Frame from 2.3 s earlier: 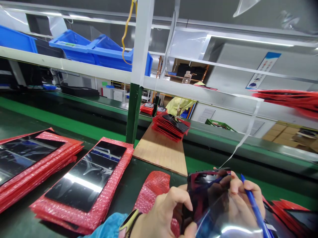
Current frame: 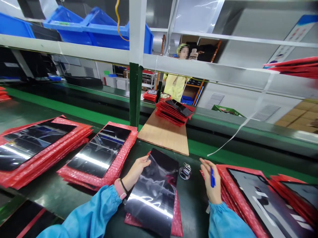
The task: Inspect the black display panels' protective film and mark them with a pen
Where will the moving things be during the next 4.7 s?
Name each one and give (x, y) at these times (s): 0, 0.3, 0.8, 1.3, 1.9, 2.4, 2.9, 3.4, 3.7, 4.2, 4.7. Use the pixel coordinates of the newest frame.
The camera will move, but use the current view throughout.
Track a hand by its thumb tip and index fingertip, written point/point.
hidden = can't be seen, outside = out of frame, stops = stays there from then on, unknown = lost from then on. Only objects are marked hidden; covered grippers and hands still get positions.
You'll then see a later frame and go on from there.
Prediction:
black display panel: (163, 187) (155, 190) (154, 187) (156, 194) (163, 204) (157, 204) (159, 209) (147, 205) (135, 208) (128, 213) (176, 229)
red bubble wrap sleeve: (175, 215) (175, 215) (175, 215) (175, 215) (163, 165) (160, 169) (166, 177) (181, 178) (186, 167) (193, 146) (235, 204)
blue pen: (212, 177) (198, 172) (188, 201) (178, 207) (221, 189) (204, 175) (214, 174) (226, 171) (226, 160) (227, 142) (249, 175)
right hand: (200, 164)/(203, 161) (188, 163)/(187, 161) (179, 179)/(180, 172) (168, 190)/(170, 183) (197, 169)/(192, 164) (183, 181)/(179, 164) (184, 163)/(190, 163) (191, 156)/(201, 161) unknown

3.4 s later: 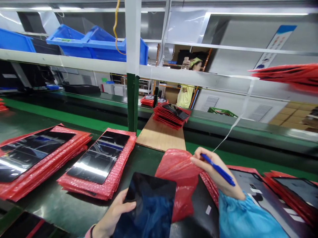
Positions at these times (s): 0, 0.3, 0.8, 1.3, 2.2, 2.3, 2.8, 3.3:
black display panel: (147, 208) (135, 213) (129, 217) (173, 228) (144, 223) (136, 226) (126, 217) hidden
red bubble wrap sleeve: (178, 178) (181, 167) (187, 147) (220, 195) (178, 194) (172, 189) (165, 213) (149, 197)
blue pen: (218, 169) (217, 159) (217, 143) (233, 170) (218, 182) (195, 171) (185, 160) (153, 229)
left hand: (138, 203)/(142, 189) (122, 205)/(121, 192) (114, 196)/(118, 191) (146, 189)/(151, 175) (128, 207)/(127, 204) (123, 206)/(125, 198) (118, 191)/(127, 187) unknown

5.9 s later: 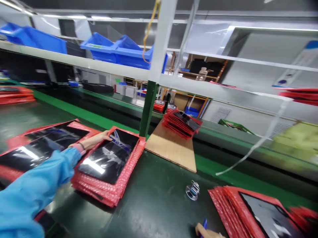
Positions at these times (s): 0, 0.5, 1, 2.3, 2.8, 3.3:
red bubble wrap sleeve: (115, 185) (128, 169) stops
left hand: (115, 139)/(113, 133) (177, 152)/(174, 143) (290, 195)/(282, 192) outside unknown

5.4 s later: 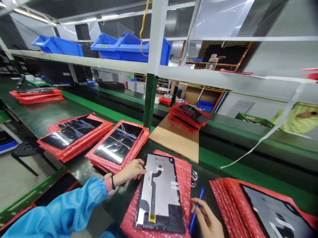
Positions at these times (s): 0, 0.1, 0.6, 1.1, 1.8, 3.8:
blue pen: (196, 212) (192, 205) (206, 193) (235, 193) (234, 205) (257, 203)
black display panel: (160, 192) (161, 190) (164, 177) (179, 152) (177, 150) hidden
left hand: (149, 171)/(144, 167) (150, 167)/(147, 163) (161, 156)/(160, 146) (174, 133)/(172, 121) (173, 131)/(170, 120) unknown
right hand: (192, 205)/(189, 200) (190, 201)/(187, 196) (207, 187)/(202, 183) (245, 180)/(214, 165) (199, 166)/(207, 187) (231, 160)/(217, 154)

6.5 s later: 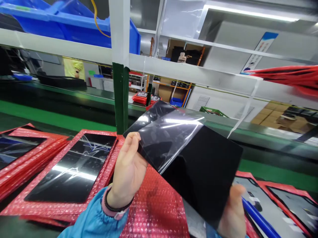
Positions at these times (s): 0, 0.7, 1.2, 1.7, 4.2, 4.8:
blue pen: (258, 219) (211, 199) (222, 198) (200, 186) hidden (202, 204)
black display panel: (184, 159) (155, 135) (161, 138) (156, 141) (165, 179) (166, 179)
left hand: (137, 135)/(139, 136) (122, 167)/(127, 171) (122, 146)/(127, 148) (140, 184)/(151, 186) (138, 138)/(144, 148) (142, 143)/(148, 151)
right hand: (229, 182)/(206, 162) (191, 175)/(213, 154) (194, 182)/(220, 157) (184, 170)/(211, 151) unknown

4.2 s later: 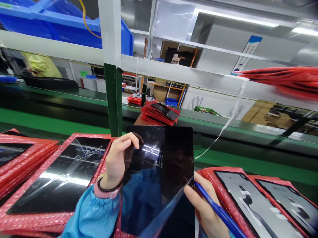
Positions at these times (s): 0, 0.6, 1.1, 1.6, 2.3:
blue pen: hidden (195, 201) (224, 203) (244, 185) (230, 176)
black display panel: (159, 180) (160, 180) (168, 182) (190, 176) (187, 173)
left hand: (132, 139)/(138, 150) (135, 145)/(142, 153) (144, 158)/(155, 166) (166, 193)/(139, 145) (173, 191)/(171, 158)

